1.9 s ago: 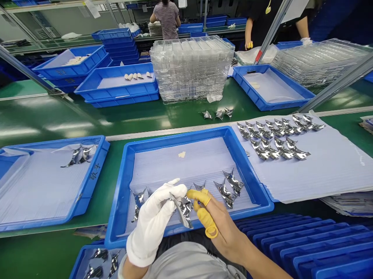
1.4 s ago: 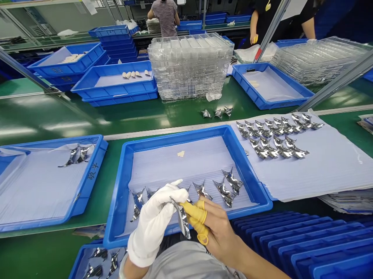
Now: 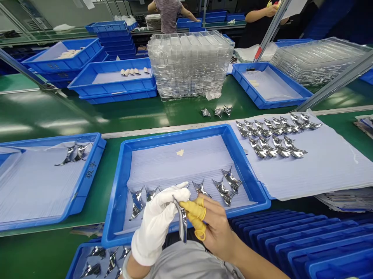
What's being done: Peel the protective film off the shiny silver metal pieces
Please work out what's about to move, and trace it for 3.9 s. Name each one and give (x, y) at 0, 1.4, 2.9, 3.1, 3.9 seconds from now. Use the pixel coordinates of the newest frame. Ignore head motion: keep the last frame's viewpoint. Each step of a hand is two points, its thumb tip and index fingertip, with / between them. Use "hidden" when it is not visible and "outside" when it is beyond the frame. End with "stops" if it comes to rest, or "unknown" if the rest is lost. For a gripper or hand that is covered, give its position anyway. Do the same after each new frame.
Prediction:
shiny silver metal piece: (182, 219) (184, 214) (178, 210) (176, 212) (174, 208)
left hand: (174, 205)/(181, 195) (177, 200)/(184, 189) (149, 174)/(154, 179) (156, 188)/(165, 186) (169, 195)/(179, 189)
right hand: (191, 212)/(175, 206) (192, 203)/(176, 203) (189, 203)/(175, 209) (189, 206)/(177, 211) (184, 203)/(167, 201)

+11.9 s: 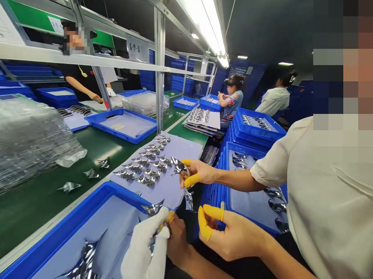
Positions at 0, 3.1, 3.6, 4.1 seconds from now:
shiny silver metal piece: (153, 208) (148, 229) (136, 245) (127, 255)
left hand: (165, 223)/(163, 210) (171, 206)/(174, 200) (158, 221)/(165, 206) outside
right hand: (164, 212)/(166, 212) (205, 220)/(194, 224) unknown

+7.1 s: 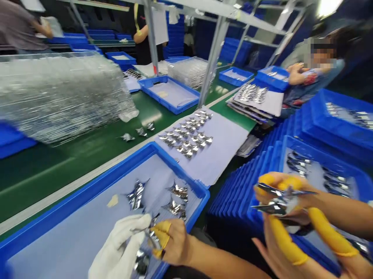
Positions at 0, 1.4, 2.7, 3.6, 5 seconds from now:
shiny silver metal piece: hidden outside (74, 278) outside outside
shiny silver metal piece: (140, 196) (140, 196) (140, 196) (105, 235) (120, 231)

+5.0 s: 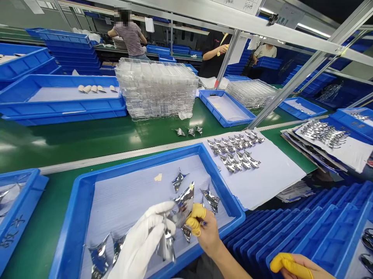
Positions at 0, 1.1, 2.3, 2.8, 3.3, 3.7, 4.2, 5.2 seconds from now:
shiny silver metal piece: (166, 242) (147, 214) (148, 223) (152, 213) (154, 223) (144, 242) (151, 237) (167, 229)
shiny silver metal piece: (184, 204) (177, 179) (180, 181) (179, 180) (179, 180) hidden hidden hidden
left hand: (150, 215)/(155, 207) (145, 212)/(151, 208) (147, 215)/(151, 212) (146, 207)/(150, 207) (153, 216)/(149, 207) (107, 238)/(131, 225) (127, 270)/(130, 259) (156, 239)/(145, 224)
right hand: (188, 219)/(189, 226) (174, 175)/(175, 176) (204, 185)/(201, 181) (195, 176)/(193, 180) (172, 248)/(159, 247) (160, 253)/(158, 274) (153, 260)/(168, 268) (178, 241)/(172, 252)

